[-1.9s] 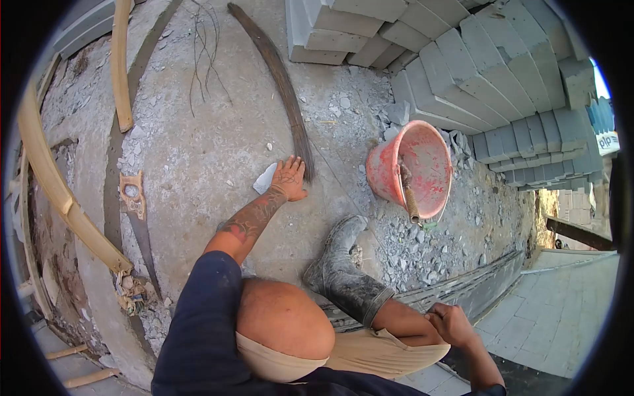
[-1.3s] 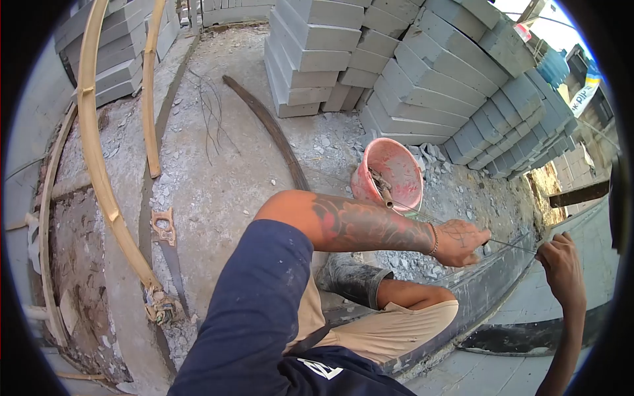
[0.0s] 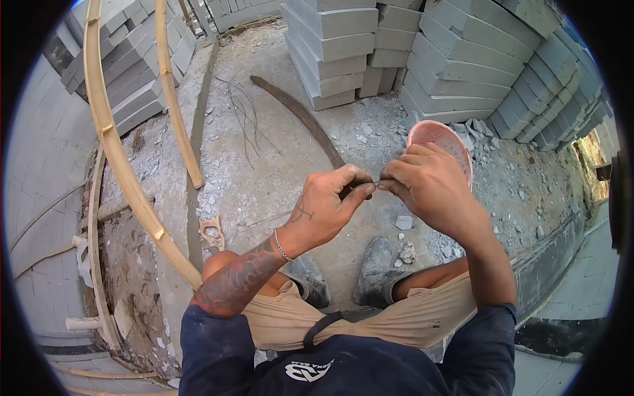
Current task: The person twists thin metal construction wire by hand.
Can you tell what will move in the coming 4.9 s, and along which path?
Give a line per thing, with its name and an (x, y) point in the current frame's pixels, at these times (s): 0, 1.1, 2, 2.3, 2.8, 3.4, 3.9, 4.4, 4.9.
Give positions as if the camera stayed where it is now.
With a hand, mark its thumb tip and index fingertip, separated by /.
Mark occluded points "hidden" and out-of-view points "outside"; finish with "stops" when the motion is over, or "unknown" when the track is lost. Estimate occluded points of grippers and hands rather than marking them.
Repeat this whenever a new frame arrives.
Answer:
thin metal tie wire strands: (376, 187) (399, 179) (400, 171) (420, 95) (378, 28) (426, 172) (425, 175) (394, 150) (414, 173)
left hand: (374, 193)/(370, 187) (387, 187)/(387, 190) (385, 171)/(381, 164) (377, 87)/(373, 80) outside (421, 178)/(413, 178) (420, 179)/(402, 177) (373, 161)/(333, 165) (400, 162)/(390, 185)
right hand: (391, 188)/(394, 177) (415, 166)/(408, 165) (431, 185)/(428, 177) (442, 163)/(442, 157) (448, 190)/(449, 183) (454, 178)/(454, 169) (455, 189)/(448, 176) (441, 157)/(437, 147) (441, 179)/(440, 168)

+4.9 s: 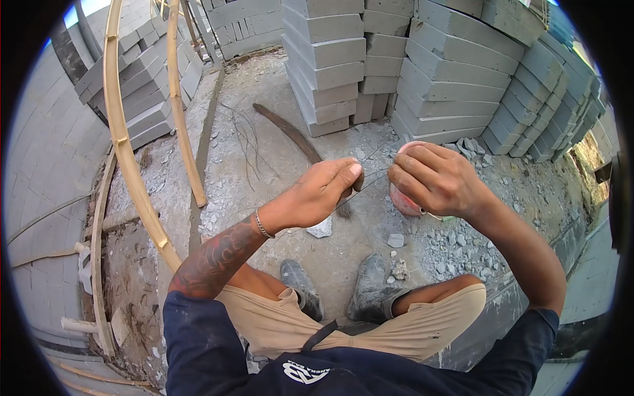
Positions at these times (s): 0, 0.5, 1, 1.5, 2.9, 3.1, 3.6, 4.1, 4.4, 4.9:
thin metal tie wire strands: (375, 175) (380, 185) (375, 189) (376, 178) (371, 177) (370, 176) (343, 191) (347, 201) stops
left hand: (362, 166)/(358, 189) (370, 186)/(367, 184) (368, 194)/(369, 192) (363, 187)/(368, 188) (367, 184)/(367, 183) (367, 181)/(364, 179) (336, 201)/(314, 209) (337, 211)/(316, 214) (338, 214)/(316, 219) (336, 210)/(315, 208)
right hand: (401, 179)/(397, 168) (397, 191)/(391, 183) (391, 202)/(383, 197) (396, 189)/(392, 184) (386, 188)/(376, 180) (389, 187)/(376, 177) (386, 196)/(370, 180) (385, 212)/(369, 197) (384, 215)/(368, 207) (381, 210)/(367, 196)

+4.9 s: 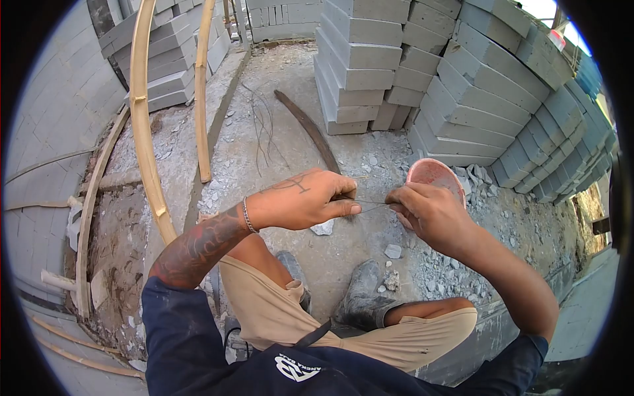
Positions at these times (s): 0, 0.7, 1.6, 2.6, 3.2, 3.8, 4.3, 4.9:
thin metal tie wire strands: (372, 205) (351, 191) (333, 177) (338, 220) (366, 177) (356, 181) (343, 208) (329, 221)
left hand: (362, 209)/(339, 204) (318, 197)/(285, 192) (290, 174)/(259, 171) (291, 177)/(261, 174) (269, 179)/(244, 181) (267, 177)/(246, 180) (267, 194)/(238, 188) (249, 190)/(223, 186)
right hand: (403, 218)/(393, 201) (405, 226)/(405, 216) (431, 206)/(426, 208) (427, 276)/(426, 268) (503, 200)/(491, 223) (506, 200)/(502, 212) (494, 240)/(497, 250) (468, 270)/(469, 268)

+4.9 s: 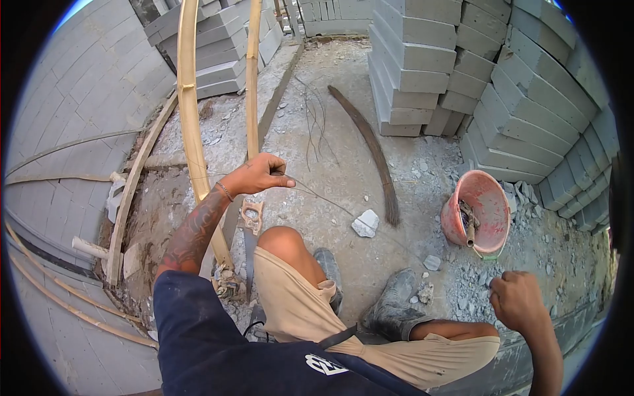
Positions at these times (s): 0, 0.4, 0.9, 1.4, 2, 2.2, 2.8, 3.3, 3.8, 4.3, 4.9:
thin metal tie wire strands: (371, 228) (398, 195) (449, 217) (467, 226) (461, 224) (410, 216) (436, 224) (426, 221) (418, 225) (423, 215) (420, 225)
left hand: (295, 186)/(269, 179) (289, 190)/(285, 190) (325, 207)/(324, 204) (345, 213)/(343, 212) (349, 209)/(342, 210) (324, 171)/(319, 175) (369, 212)/(364, 207) (410, 222)/(410, 210) (379, 227)/(373, 225) (393, 216)/(388, 204) (386, 225)/(377, 213)
right hand: (500, 298)/(502, 295) (553, 231)/(548, 239) (583, 233)/(578, 241) (606, 230)/(597, 237) unknown

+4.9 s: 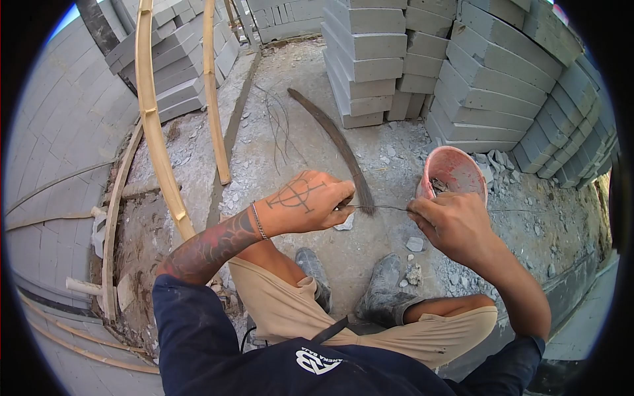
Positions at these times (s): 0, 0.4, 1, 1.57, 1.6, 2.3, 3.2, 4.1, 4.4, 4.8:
thin metal tie wire strands: (381, 207) (384, 196) (383, 198) (394, 211) (399, 210) (413, 206) (407, 199) (398, 187) (400, 188) (403, 194)
left hand: (348, 213)/(338, 202) (341, 206)/(340, 204) (312, 209)/(308, 209) (354, 219)/(348, 210) (362, 217)/(356, 208) (380, 205)/(379, 191) (379, 197)/(380, 188) (333, 181)/(325, 177) (327, 181)/(316, 187) (319, 181)/(310, 181)
right hand: (416, 218)/(420, 211) (429, 208)/(426, 199) (460, 205)/(455, 201) (438, 218)/(439, 211) (438, 218)/(439, 210) (449, 232)/(455, 222) (444, 219)/(439, 220) (470, 215)/(463, 198) (476, 217)/(475, 203) (477, 219)/(486, 215)

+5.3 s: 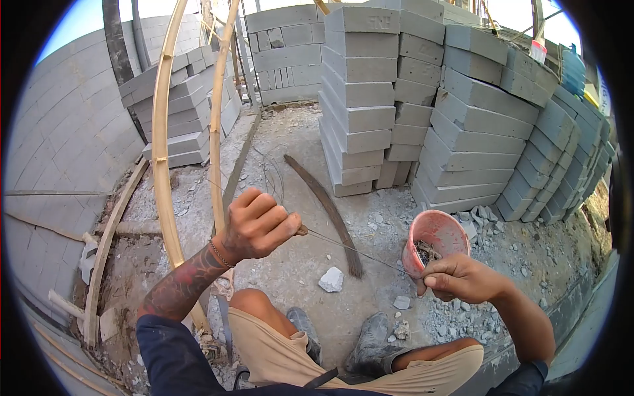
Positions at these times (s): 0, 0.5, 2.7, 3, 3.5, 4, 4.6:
thin metal tie wire strands: (359, 252) (373, 251) (417, 285) (409, 285) (377, 267) (386, 251) (385, 251)
left hand: (305, 231)/(295, 223) (314, 240)/(300, 235) (302, 305)/(288, 323) (283, 290)/(273, 315) (259, 261)/(249, 249) (370, 253)/(369, 246) (347, 246)/(345, 245)
right hand: (431, 285)/(420, 291) (440, 273)/(434, 276) (479, 272)/(476, 259) (477, 269)/(473, 261) (478, 257)/(478, 251) (421, 255)/(417, 255) (444, 268)/(442, 268)

